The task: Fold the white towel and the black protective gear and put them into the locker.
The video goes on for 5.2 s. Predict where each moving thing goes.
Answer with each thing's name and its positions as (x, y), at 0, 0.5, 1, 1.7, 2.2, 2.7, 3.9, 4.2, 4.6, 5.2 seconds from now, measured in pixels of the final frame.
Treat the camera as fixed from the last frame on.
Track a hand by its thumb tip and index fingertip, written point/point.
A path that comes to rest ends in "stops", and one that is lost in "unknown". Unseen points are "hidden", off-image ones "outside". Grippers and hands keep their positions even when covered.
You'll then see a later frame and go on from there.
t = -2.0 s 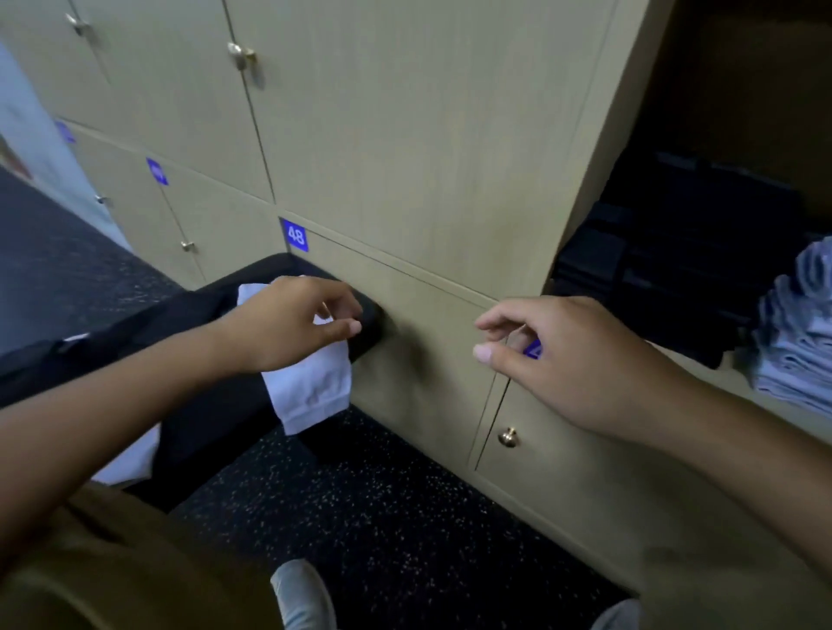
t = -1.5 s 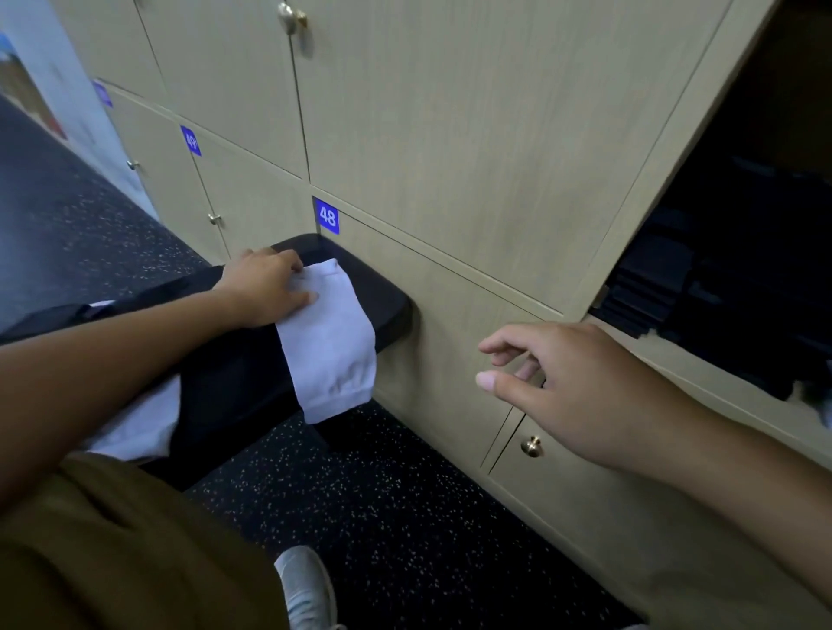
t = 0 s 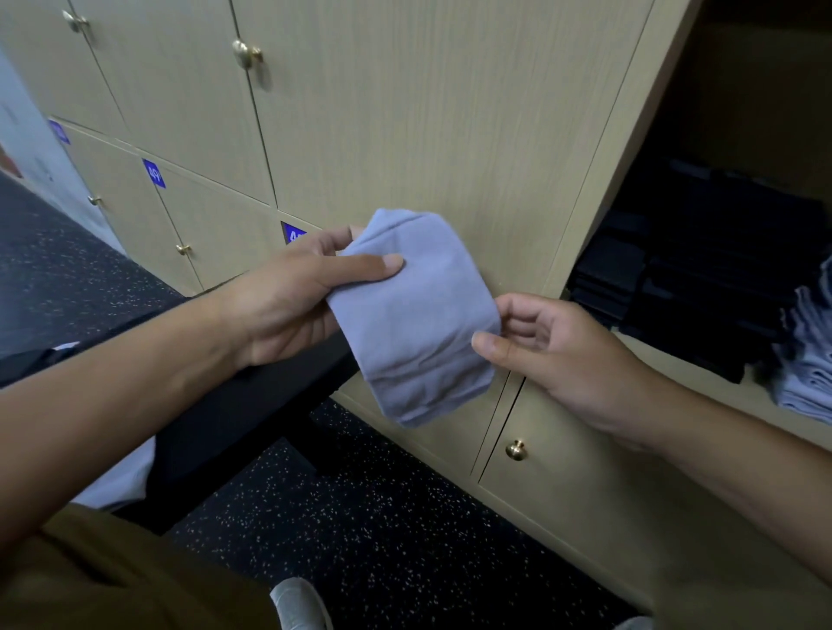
white folded cloth: (416, 316) (478, 340) (481, 315) (567, 314) (829, 235) outside outside stops
left hand: (396, 265)/(405, 254) (426, 266)/(441, 288) (456, 276)/(456, 288) (550, 237)/(537, 251) (751, 237)/(736, 238) outside (751, 275)/(744, 266) (497, 273)/(487, 258) (270, 301)/(256, 277) (256, 331)/(239, 322)
right hand: (476, 343)/(465, 336) (514, 290)/(499, 280) (549, 276)/(535, 265) (601, 295)/(595, 260) outside outside (821, 230)/(826, 236) (609, 278)/(606, 259) (435, 346)/(430, 322) (409, 389)/(407, 365)

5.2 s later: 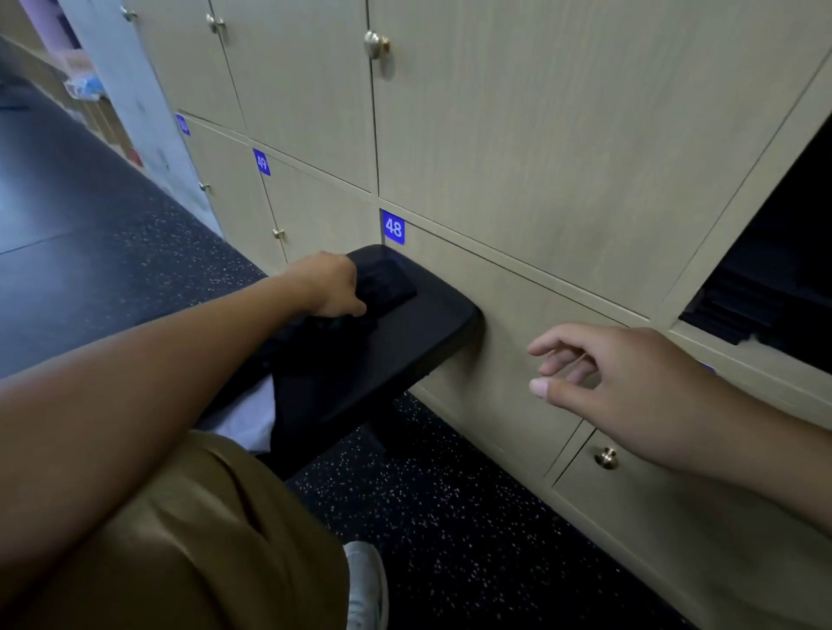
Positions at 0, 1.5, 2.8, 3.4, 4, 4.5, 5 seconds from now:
black wrist wrap: (377, 286) (809, 219) outside outside outside outside outside
left hand: (360, 311)/(344, 301) (797, 259)/(784, 248) outside outside outside outside (778, 333)/(779, 313)
right hand: (531, 379)/(526, 354) outside/(769, 225) outside outside outside outside outside

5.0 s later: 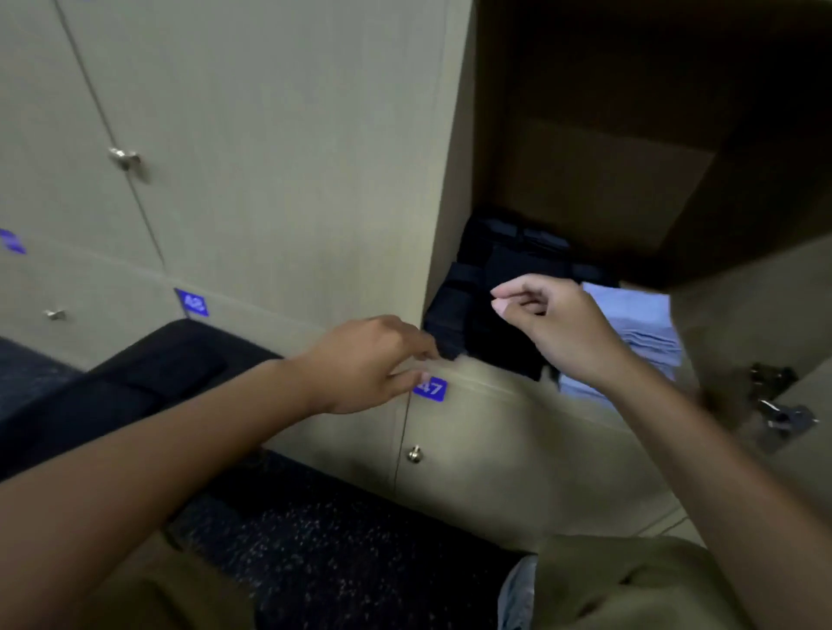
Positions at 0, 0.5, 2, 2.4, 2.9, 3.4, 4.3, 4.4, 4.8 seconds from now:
black wrist wrap: (175, 370) (175, 370) (218, 356) (353, 347) (415, 385) (557, 295) (653, 256) (636, 254) (596, 268)
left hand: (427, 373)/(435, 356) (153, 409)/(150, 402) (200, 337)/(190, 332) (335, 411)/(334, 388) (416, 338)/(409, 346) (530, 270)/(523, 278) (616, 334)/(628, 315) (616, 339)/(630, 320) (613, 344)/(628, 325)
right hand: (497, 305)/(491, 299) (368, 396)/(371, 388) (292, 372)/(276, 396) (370, 346)/(352, 341) (426, 353)/(423, 348) (557, 319)/(558, 309) (679, 255)/(688, 251) (658, 248)/(662, 251) (615, 263)/(619, 263)

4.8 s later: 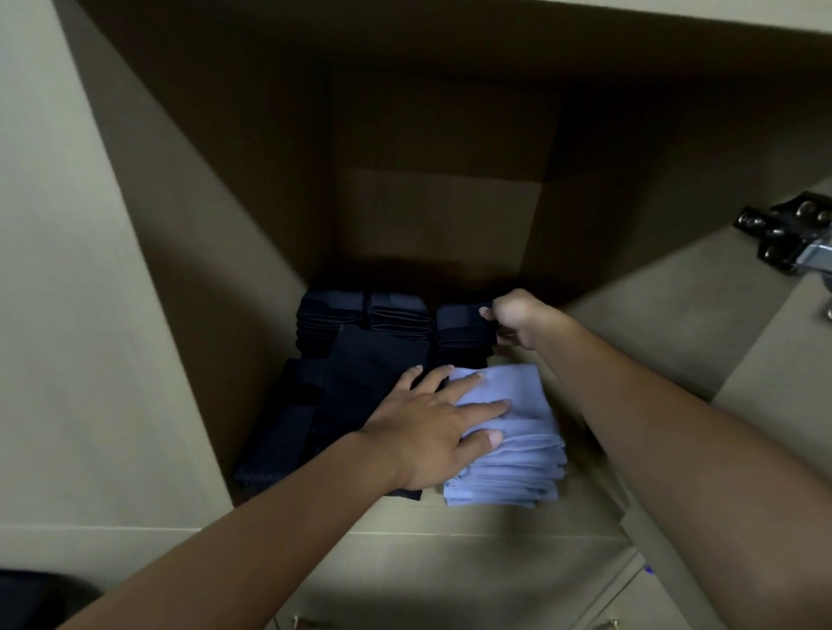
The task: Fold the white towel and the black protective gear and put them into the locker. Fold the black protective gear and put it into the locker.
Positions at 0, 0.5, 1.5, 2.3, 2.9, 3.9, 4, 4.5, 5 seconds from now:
left hand: (496, 430)/(508, 395) (496, 428)/(507, 391) (243, 588)/(256, 537) outside outside outside outside outside outside
right hand: (482, 311)/(485, 313) (469, 317)/(484, 321) (356, 450)/(351, 435) outside outside outside outside outside outside

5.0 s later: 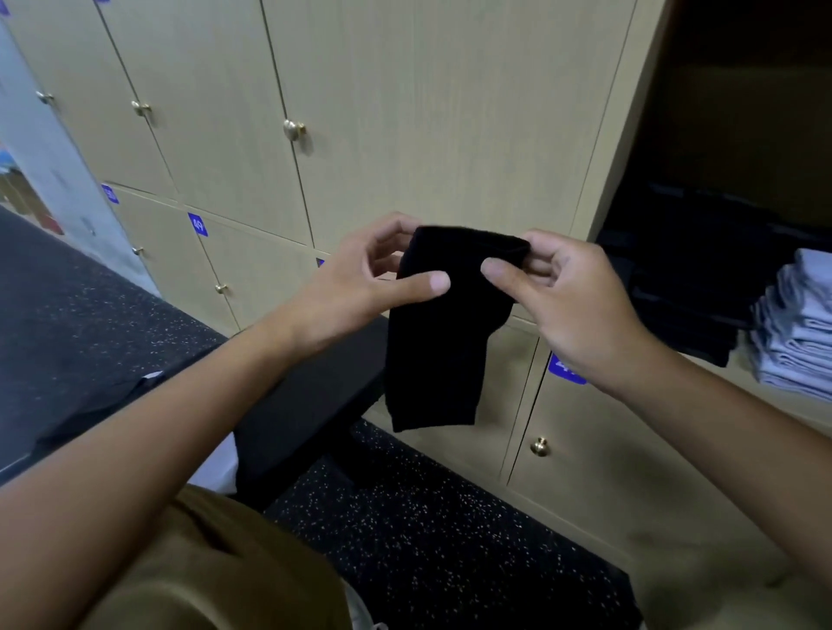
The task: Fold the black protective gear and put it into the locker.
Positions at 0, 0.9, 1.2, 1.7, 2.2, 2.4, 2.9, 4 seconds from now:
black knee sleeve with ring pad: (442, 325) (471, 317) (485, 342) (545, 346) (565, 351) (598, 330) (627, 321) (756, 224)
left hand: (442, 280)/(438, 254) (433, 206)/(425, 220) (432, 267)/(413, 265) (541, 298)/(529, 302) (589, 301)/(580, 308) (645, 335)/(616, 302) (643, 270)/(631, 273) (729, 199)/(715, 180)
right hand: (487, 266)/(478, 255) (531, 404)/(520, 394) (569, 349)/(558, 346) (582, 311)/(588, 334) (600, 294)/(579, 317) (639, 262)/(623, 309) (654, 290)/(665, 265) (802, 230)/(788, 243)

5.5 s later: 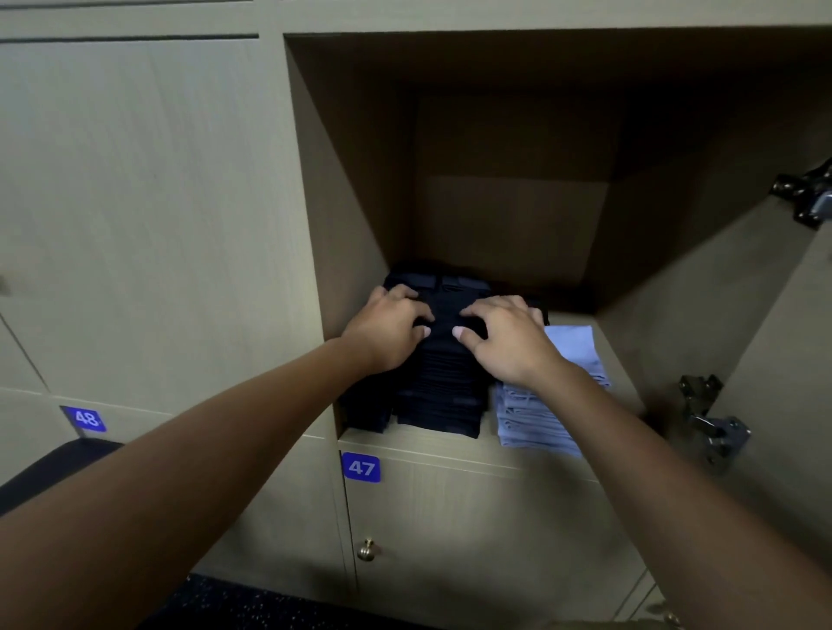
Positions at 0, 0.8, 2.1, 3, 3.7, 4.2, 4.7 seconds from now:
black knee sleeve with ring pad: hidden hidden outside outside outside outside (21, 522)
left hand: (427, 323)/(431, 309) (335, 428)/(336, 407) outside outside outside outside outside
right hand: (455, 324)/(463, 308) (406, 383)/(406, 366) (94, 567)/(99, 535) (89, 557)/(93, 527) outside (35, 571)/(37, 551) (63, 550)/(50, 565)

